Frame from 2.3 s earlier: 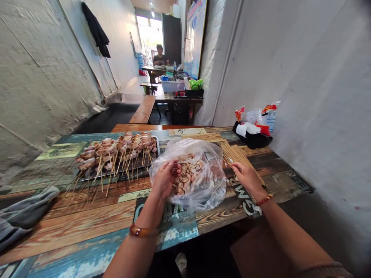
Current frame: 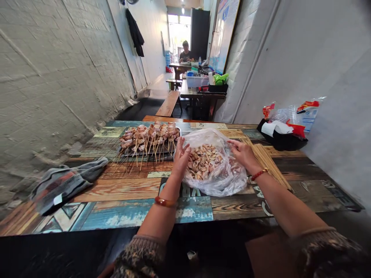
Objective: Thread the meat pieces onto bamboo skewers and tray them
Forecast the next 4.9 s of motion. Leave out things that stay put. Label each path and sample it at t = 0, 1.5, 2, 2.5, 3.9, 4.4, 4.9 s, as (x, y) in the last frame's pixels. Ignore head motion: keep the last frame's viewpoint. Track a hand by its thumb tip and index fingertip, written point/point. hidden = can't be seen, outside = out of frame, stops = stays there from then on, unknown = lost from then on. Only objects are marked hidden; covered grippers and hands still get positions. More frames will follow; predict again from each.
clear plastic bag of meat pieces: (211, 162) (214, 161) (222, 163) (213, 161) (209, 163) (214, 164) (214, 162)
bamboo skewer: (228, 140) (222, 136) (221, 141) (218, 140) (224, 143) (224, 135) (225, 132)
left hand: (190, 147)/(182, 136) (205, 144)/(204, 143) (217, 136)/(214, 134) (195, 137)/(195, 131) (196, 148)/(197, 150) (200, 142)/(201, 143) (202, 143)/(203, 141)
right hand: (232, 147)/(227, 142) (221, 144)/(216, 147) (221, 145)/(215, 141) (217, 148)/(211, 149) (217, 152)/(213, 149) (222, 145)/(218, 148) (224, 143)/(220, 146)

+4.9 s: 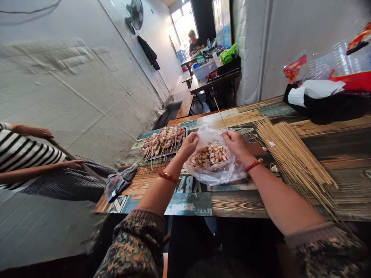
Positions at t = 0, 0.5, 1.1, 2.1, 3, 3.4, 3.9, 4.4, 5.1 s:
bamboo skewer: (223, 122) (228, 132) hidden (233, 128) (218, 136) (215, 139) (211, 149) (212, 158) hidden
left hand: (199, 140)/(200, 138) (198, 184)/(198, 171) (201, 171)/(200, 172) (228, 188)/(229, 175) (201, 167)/(195, 153) (197, 164)/(195, 153) (189, 153)/(188, 150) (191, 146)/(193, 149) (192, 169)/(193, 170)
right hand: (223, 134)/(221, 138) (227, 140)/(226, 142) (225, 142)/(224, 144) (235, 128)/(233, 130) (222, 142)/(219, 143) (219, 143)/(215, 143) (209, 151)/(208, 151) (202, 161)/(204, 169) (208, 157)/(204, 155)

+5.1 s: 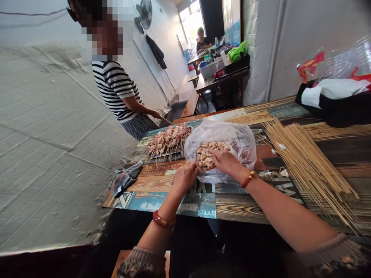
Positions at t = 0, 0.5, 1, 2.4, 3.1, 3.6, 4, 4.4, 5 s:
bamboo skewer: hidden hidden hidden (227, 170) (236, 161) (232, 166) (228, 170) (230, 175) (229, 174)
small raw meat piece: hidden hidden hidden (207, 153) (198, 148) (195, 148) (200, 151) stops
left hand: (196, 168)/(198, 169) (203, 164)/(204, 161) (206, 162)/(207, 162) (208, 155)/(208, 153) (199, 148)/(199, 147) (197, 147)/(194, 141) (199, 149)/(200, 147) stops
right hand: (214, 157)/(209, 155) (218, 152)/(214, 148) (218, 151)/(214, 148) (210, 151)/(210, 153) (221, 144)/(219, 134) (225, 144)/(222, 138) (213, 155)/(207, 151) stops

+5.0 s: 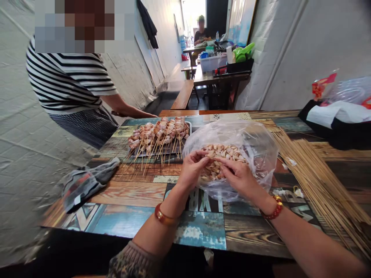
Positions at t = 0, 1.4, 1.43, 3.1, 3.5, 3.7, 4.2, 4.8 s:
bamboo skewer: (246, 192) (246, 196) (246, 195) (241, 202) (241, 201) (241, 201) (241, 201) (238, 202)
left hand: (211, 158)/(208, 155) (214, 159)/(210, 157) (214, 159)/(210, 158) (209, 155)/(217, 162) (211, 155)/(222, 161) (206, 152)/(221, 158) (209, 154)/(220, 161) (217, 160)/(226, 164)
right hand: (221, 166)/(213, 158) (220, 167)/(218, 168) (220, 166)/(218, 169) (216, 169)/(215, 175) (216, 165)/(215, 171) (217, 165)/(215, 170) (216, 169)/(216, 178) (216, 168)/(217, 179)

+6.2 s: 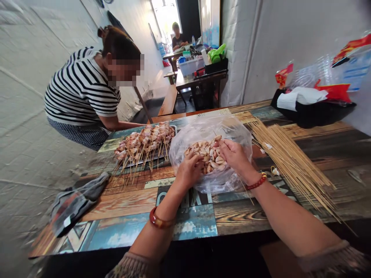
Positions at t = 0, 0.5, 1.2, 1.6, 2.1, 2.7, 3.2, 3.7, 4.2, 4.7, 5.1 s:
bamboo skewer: (236, 171) (237, 172) (236, 177) (233, 184) (228, 186) stops
small raw meat piece: (218, 139) (218, 139) (210, 147) (204, 153) (201, 158) (199, 161) (199, 161) (198, 161) (200, 158) (199, 161) (199, 161)
small raw meat piece: hidden hidden (193, 159) (192, 155) (190, 158) (191, 153) stops
left hand: (204, 163)/(207, 163) (223, 162)/(220, 162) (197, 160)/(195, 154) (197, 157)/(194, 153) (196, 161)/(195, 152) (193, 155)/(192, 155) (192, 153)/(189, 155) stops
right hand: (218, 141)/(214, 148) (219, 141)/(213, 148) (210, 150)/(209, 158) (206, 158)/(205, 166) (204, 162)/(201, 168) (202, 167)/(201, 174) (202, 166)/(199, 172) (202, 166)/(200, 173) (202, 161)/(200, 170) (202, 165)/(199, 172) (202, 166)/(199, 172)

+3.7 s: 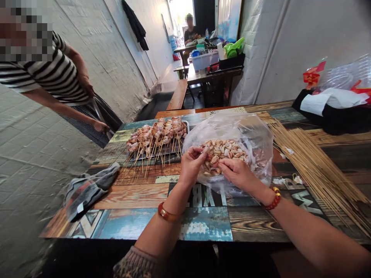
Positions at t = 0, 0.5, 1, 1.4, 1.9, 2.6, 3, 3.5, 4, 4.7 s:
left hand: (210, 151)/(205, 152) (210, 151)/(205, 152) (211, 150)/(205, 152) (210, 151)/(204, 152) (210, 150)/(203, 151) (211, 153)/(206, 154) (210, 153)/(206, 155) (211, 155)/(207, 157) (212, 155)/(208, 155) (212, 152)/(216, 154)

